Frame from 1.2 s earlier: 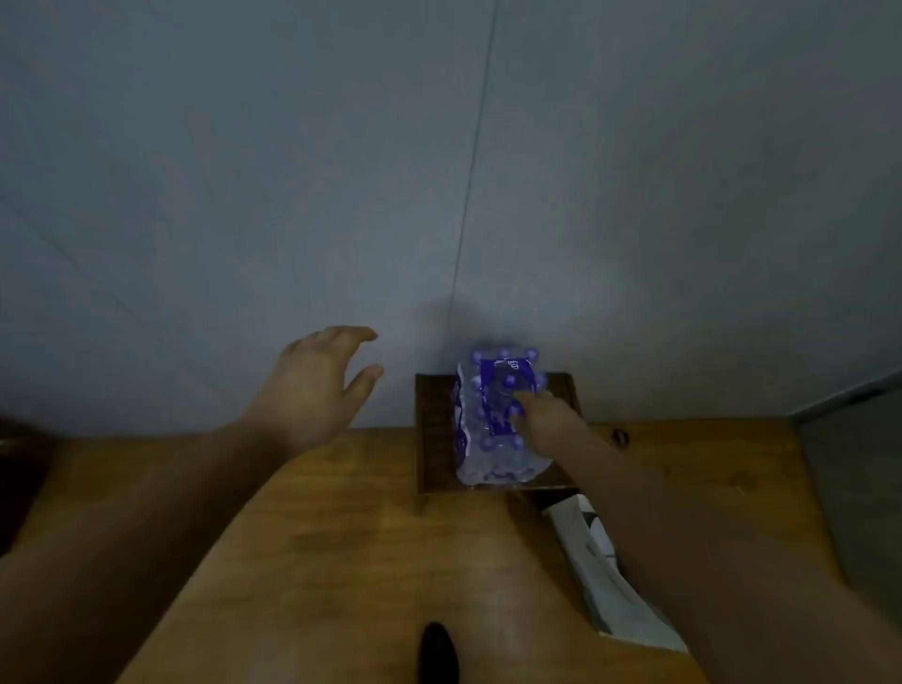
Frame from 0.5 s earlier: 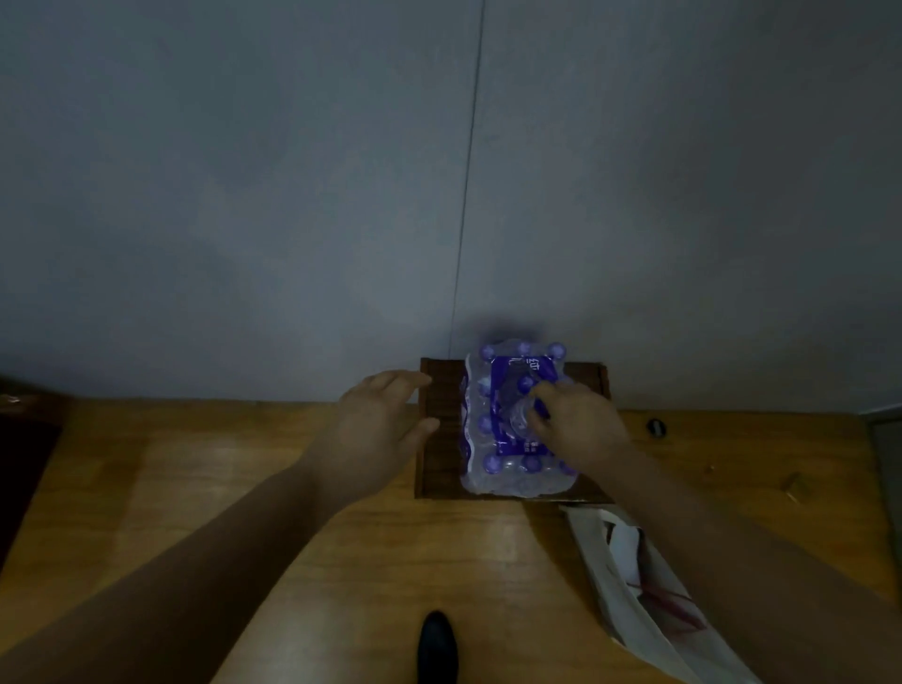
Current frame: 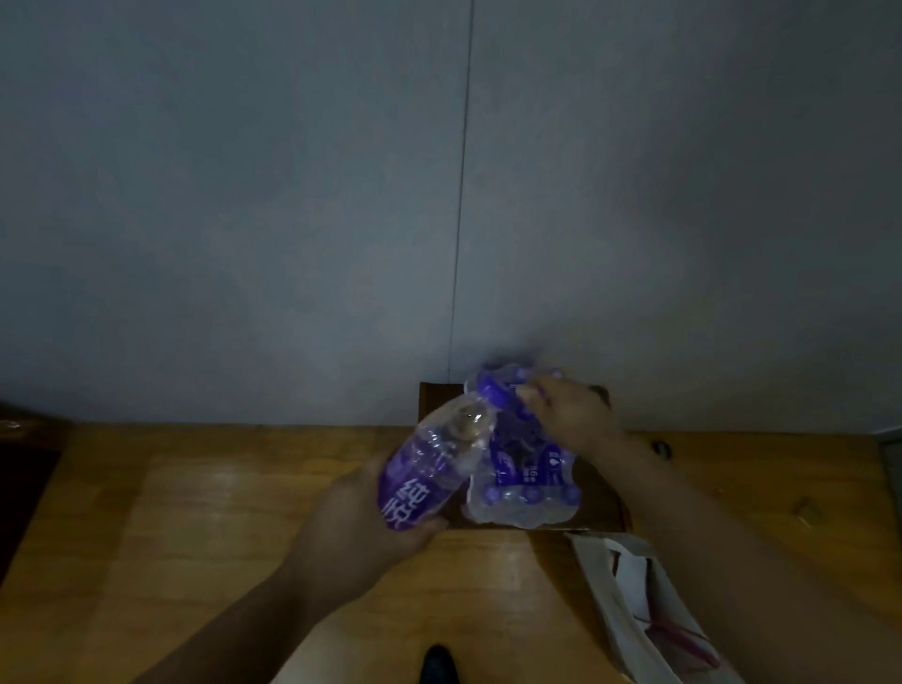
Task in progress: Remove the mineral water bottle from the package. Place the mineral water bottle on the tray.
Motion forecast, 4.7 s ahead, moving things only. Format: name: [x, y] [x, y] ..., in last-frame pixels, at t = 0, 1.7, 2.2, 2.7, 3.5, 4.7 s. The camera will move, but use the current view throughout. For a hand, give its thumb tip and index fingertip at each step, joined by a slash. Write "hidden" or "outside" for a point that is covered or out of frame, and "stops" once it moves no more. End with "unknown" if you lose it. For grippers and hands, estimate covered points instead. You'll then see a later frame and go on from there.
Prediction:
water bottle with purple label: [434, 458] hidden hidden hidden hidden outside

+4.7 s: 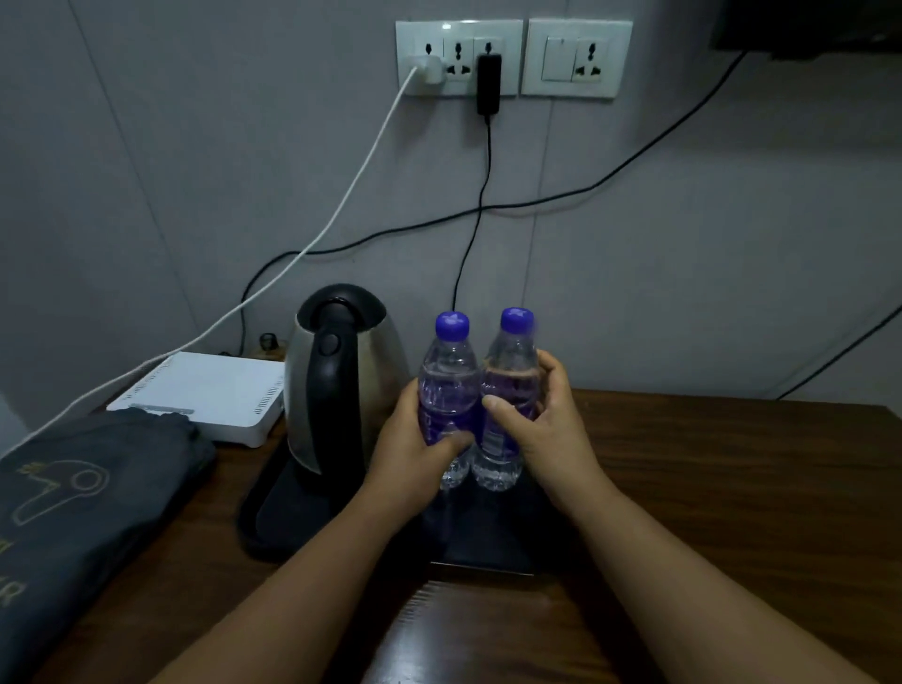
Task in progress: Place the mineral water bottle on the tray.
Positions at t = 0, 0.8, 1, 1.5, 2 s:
left hand: [466, 441]/[450, 385] [489, 451]/[448, 402] [474, 451]/[444, 397] [467, 451]/[441, 391] [467, 450]/[443, 386]
right hand: [483, 407]/[522, 350] [476, 455]/[508, 403] [486, 459]/[510, 404] stops

